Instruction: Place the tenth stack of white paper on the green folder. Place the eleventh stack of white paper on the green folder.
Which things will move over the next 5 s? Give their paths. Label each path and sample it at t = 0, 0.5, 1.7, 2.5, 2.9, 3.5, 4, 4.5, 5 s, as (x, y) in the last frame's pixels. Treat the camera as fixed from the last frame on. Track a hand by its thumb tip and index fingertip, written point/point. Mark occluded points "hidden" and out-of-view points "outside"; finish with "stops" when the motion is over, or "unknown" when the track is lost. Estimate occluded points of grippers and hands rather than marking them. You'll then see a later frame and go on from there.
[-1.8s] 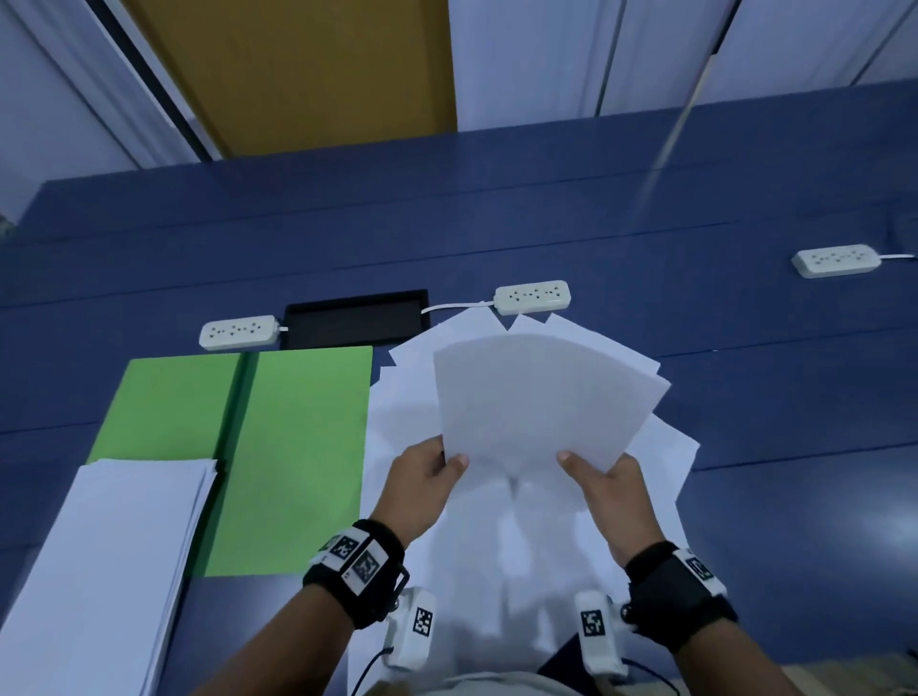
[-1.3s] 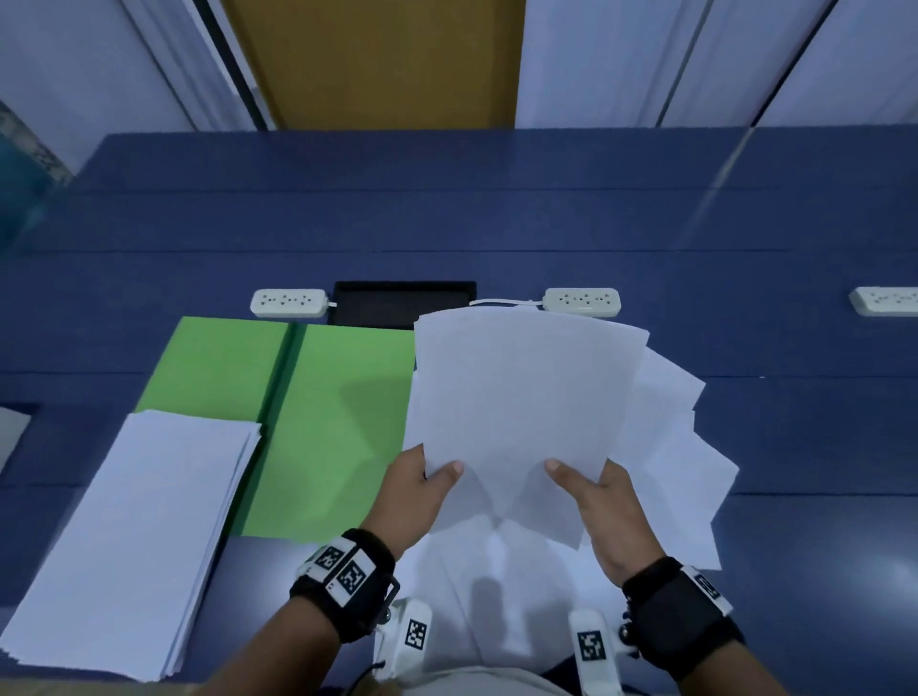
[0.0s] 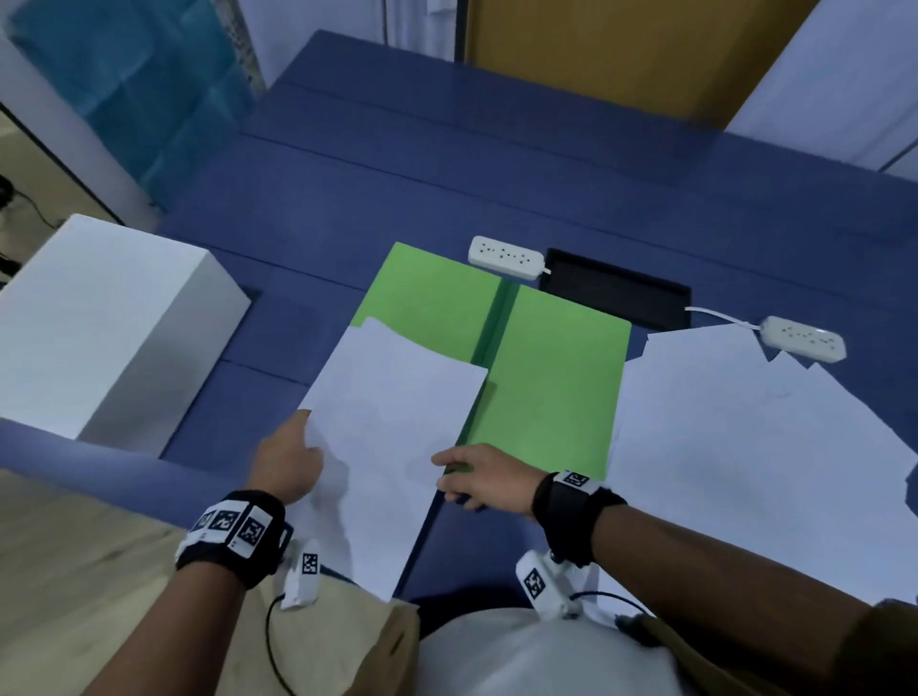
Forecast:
stack of white paper: hidden hidden hidden (765, 480) (817, 528) (743, 518) (790, 525) (824, 545) (834, 533)
left hand: (312, 451)/(319, 429) (338, 433)/(303, 391) (688, 521)/(672, 480) (731, 511)/(705, 430) (831, 573)/outside (691, 450)/(656, 418) (758, 476)/(756, 471) (821, 491)/(803, 497) (814, 519)/(812, 523)
right hand: (439, 481)/(437, 459) (431, 465)/(435, 439) (773, 538)/(759, 528) (819, 507)/(785, 505) (874, 541)/(845, 531) (788, 546)/(809, 523) (802, 540)/(814, 523) (814, 538)/(819, 528) (835, 537)/(832, 530)

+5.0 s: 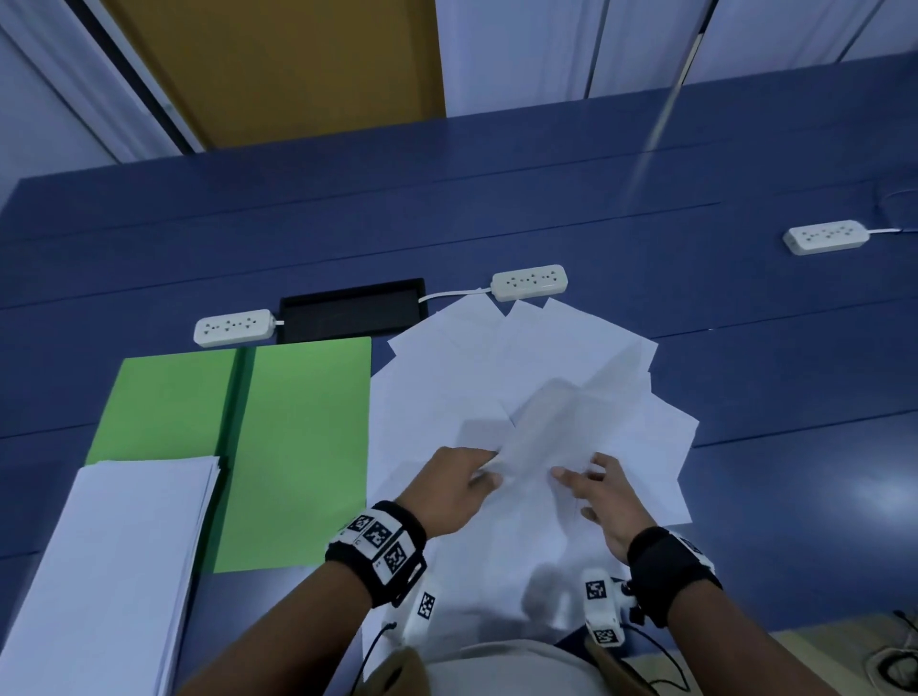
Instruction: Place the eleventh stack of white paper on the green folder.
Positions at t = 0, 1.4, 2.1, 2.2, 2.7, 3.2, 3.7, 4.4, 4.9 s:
stack of white paper: (545, 466) (523, 474) (545, 455) (551, 449) (521, 425) (525, 401) (549, 394) (531, 375) (528, 383)
left hand: (496, 471)/(505, 471) (452, 391)/(431, 395) (513, 460)/(529, 462) (509, 463)/(501, 461) (475, 427)/(483, 401) (478, 402)/(463, 422) (499, 395)/(498, 391) (484, 387)/(481, 373) (478, 403)/(469, 375)
right hand: (554, 468)/(577, 454) (583, 473)/(584, 475) (590, 461)/(593, 433) (595, 454)/(592, 414) (583, 384)/(580, 399) (584, 393)/(572, 385) (592, 389)/(588, 377) (563, 388)/(571, 371) (562, 395)/(584, 366)

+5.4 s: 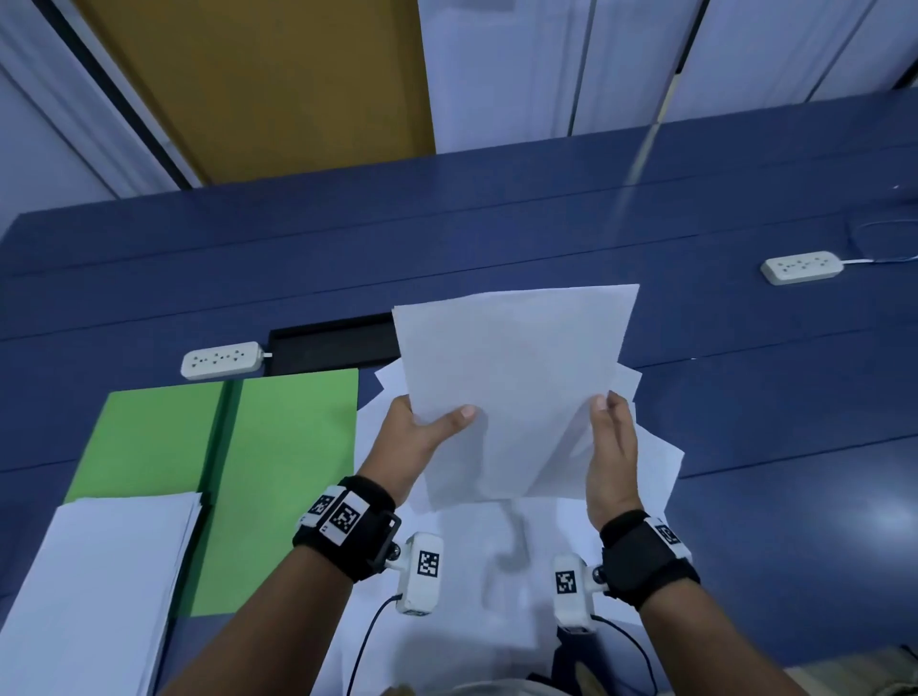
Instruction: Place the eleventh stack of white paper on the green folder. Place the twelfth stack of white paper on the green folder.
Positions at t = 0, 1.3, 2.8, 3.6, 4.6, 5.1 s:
stack of white paper: (509, 395) (365, 467) (97, 597) stops
stack of white paper: hidden hidden hidden hidden (442, 525) (492, 491)
left hand: (469, 410)/(466, 393) (280, 493)/(272, 449) (79, 616)/(27, 598) (318, 575)/(306, 514) (423, 549)/(410, 511) (460, 509)/(444, 468)
right hand: (596, 398)/(586, 395) (421, 493)/(417, 466) (109, 648)/(147, 585) (363, 558)/(376, 527) (464, 512)/(483, 522) (555, 495)/(539, 481)

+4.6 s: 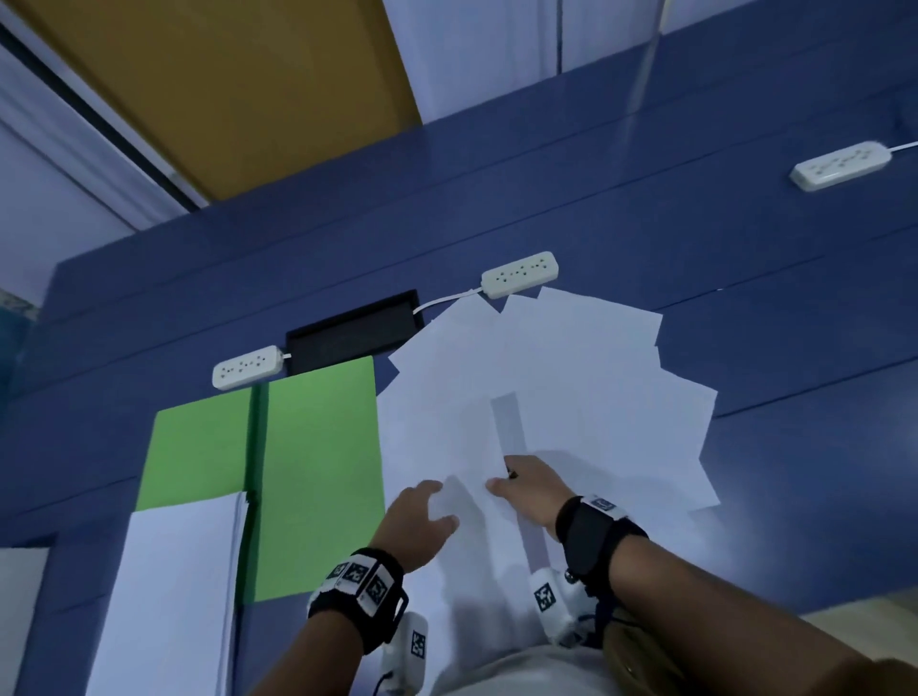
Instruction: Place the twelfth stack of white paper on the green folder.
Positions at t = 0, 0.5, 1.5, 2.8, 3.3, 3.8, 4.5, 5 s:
stack of white paper: (466, 495) (510, 456) (575, 446) (601, 436) (603, 433) (601, 433) (604, 433) (625, 425)
left hand: (453, 520)/(438, 485) (479, 477)/(462, 440) (547, 451)/(508, 426) (570, 410)/(533, 426) (567, 411)/(514, 423) (553, 426)/(520, 416) (571, 422)/(556, 425) (628, 400)/(568, 367)
right hand: (487, 480)/(506, 487) (574, 452)/(556, 440) (619, 427)/(646, 415) unknown

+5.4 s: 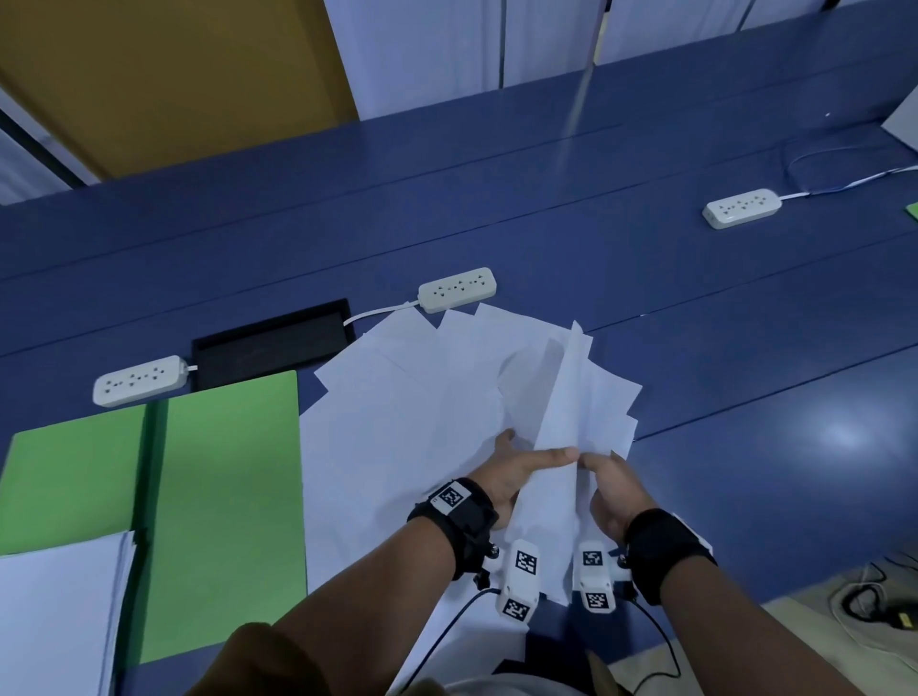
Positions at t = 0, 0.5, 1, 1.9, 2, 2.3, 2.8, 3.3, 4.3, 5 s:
stack of white paper: (562, 452) (552, 454) (523, 446) (521, 448) (521, 446) (510, 441) (505, 446) (506, 445) (472, 535) (449, 490)
left hand: (580, 459)/(520, 435) (514, 490)/(513, 496) (389, 417)/(380, 396) (379, 405)/(352, 379) (373, 397)/(361, 375) (347, 393)/(349, 371) (367, 429)/(342, 383) (341, 428)/(341, 413) (384, 413)/(356, 443) (402, 459)/(414, 442)
right hand: (574, 469)/(560, 445) (566, 451)/(565, 425) (546, 476)/(532, 452) (539, 477)/(533, 444) (535, 475)/(530, 444) (541, 480)/(536, 462) (541, 483)/(530, 459) (543, 481)/(528, 460) (509, 453)/(500, 475) (527, 433)/(510, 407)

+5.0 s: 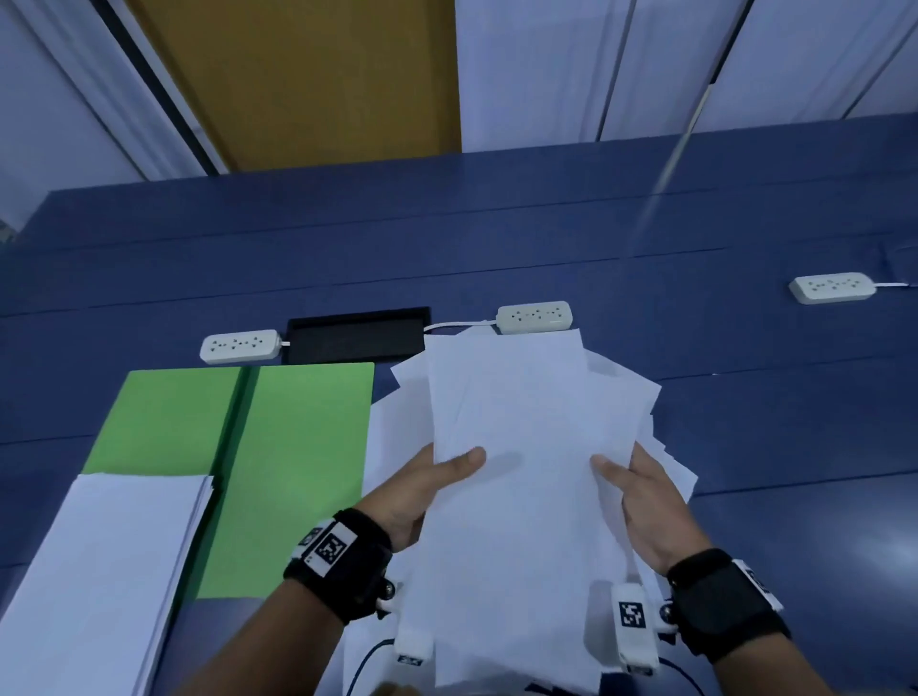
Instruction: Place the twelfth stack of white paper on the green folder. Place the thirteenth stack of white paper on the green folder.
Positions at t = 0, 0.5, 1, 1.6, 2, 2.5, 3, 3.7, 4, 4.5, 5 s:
stack of white paper: (519, 495) (542, 447) (559, 423) (547, 421) (531, 441) (536, 442) (404, 456) (67, 561) (55, 612) (33, 622) (33, 622)
left hand: (492, 453)/(495, 443) (482, 457)/(487, 426) (503, 416)/(504, 382) (500, 419)/(499, 399) (480, 465)/(480, 455) (450, 482)/(469, 467) (347, 488)/(355, 454) (35, 580)/(43, 546) (4, 632)/(28, 594) (69, 596)/(40, 569) (259, 564)/(258, 521)
right hand: (598, 459)/(584, 431) (596, 449)/(596, 449) (625, 418)/(629, 385) (595, 431)/(588, 415) (580, 476)/(571, 453) (584, 497)/(573, 464) (501, 474)/(499, 428) (193, 538)/(166, 528) (132, 606)/(149, 585) (136, 590)/(161, 556) (329, 521)/(331, 510)

